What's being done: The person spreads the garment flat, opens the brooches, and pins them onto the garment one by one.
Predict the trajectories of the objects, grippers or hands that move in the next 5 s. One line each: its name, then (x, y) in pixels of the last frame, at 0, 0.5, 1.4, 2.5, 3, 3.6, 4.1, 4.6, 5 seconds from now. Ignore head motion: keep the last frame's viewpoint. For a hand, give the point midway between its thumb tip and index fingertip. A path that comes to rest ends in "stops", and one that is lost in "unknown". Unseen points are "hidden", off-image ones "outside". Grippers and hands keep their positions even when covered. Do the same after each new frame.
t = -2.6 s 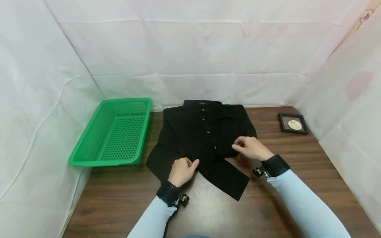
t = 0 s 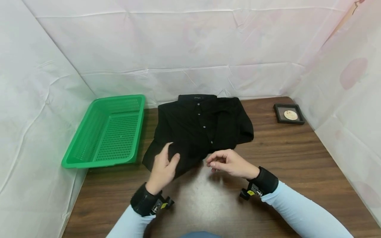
left hand: (177, 149) (150, 133) (57, 81) (79, 107) (90, 129) (89, 127) (98, 137) (103, 133) (121, 119)
right hand: (209, 165) (228, 145) (228, 146) unknown

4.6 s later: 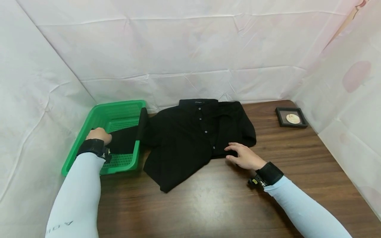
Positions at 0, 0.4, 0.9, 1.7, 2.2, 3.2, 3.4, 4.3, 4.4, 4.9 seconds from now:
black button-up shirt: (195, 134) (195, 135) (195, 135) (194, 136) (195, 135) (195, 134) (195, 135) (200, 144) (201, 145) (202, 148)
left hand: (104, 139) (121, 124) (170, 160) (162, 175) (166, 182) (152, 147) (148, 142) (149, 166) (152, 171) (157, 178)
right hand: (226, 154) (229, 150) (240, 149) (239, 153) (234, 155) (233, 137) (238, 134) (254, 138) (255, 139) (256, 150)

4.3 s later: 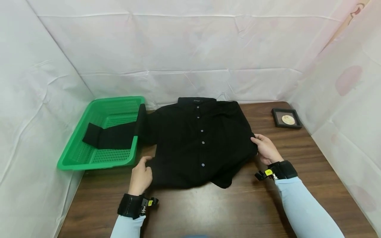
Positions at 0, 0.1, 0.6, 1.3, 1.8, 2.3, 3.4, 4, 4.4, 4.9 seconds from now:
black button-up shirt: (198, 141) (199, 142) (199, 145) (199, 147) (200, 146) (200, 148) (200, 148) (202, 155) (203, 161) (203, 162)
left hand: (147, 162) (150, 167) (155, 174) (154, 189) (155, 176) (157, 181) (142, 169) (142, 175) (150, 190) (154, 203)
right hand: (251, 137) (252, 138) (252, 149) (254, 163) (247, 152) (241, 155) (251, 154) (261, 153) (257, 171) (256, 186)

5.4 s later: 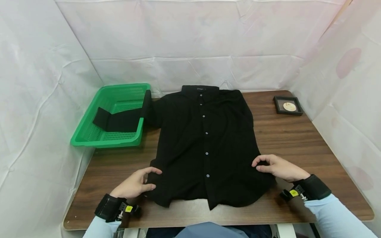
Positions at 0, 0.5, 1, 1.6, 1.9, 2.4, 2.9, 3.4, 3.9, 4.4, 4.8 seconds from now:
left hand: (157, 181) (156, 187) (156, 186) (176, 147) (188, 132) (189, 133) stops
right hand: (256, 169) (256, 173) (256, 176) (265, 143) (259, 137) (255, 135) (251, 134) (252, 132) unknown

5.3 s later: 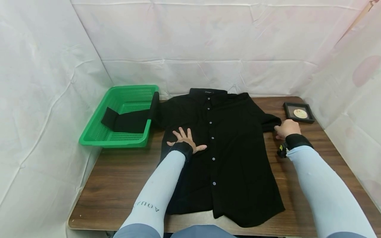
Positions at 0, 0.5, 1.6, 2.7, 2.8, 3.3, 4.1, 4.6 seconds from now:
right hand: (279, 131) (275, 133) (257, 133) (288, 122) (294, 123) (310, 129) (265, 127) (263, 128)

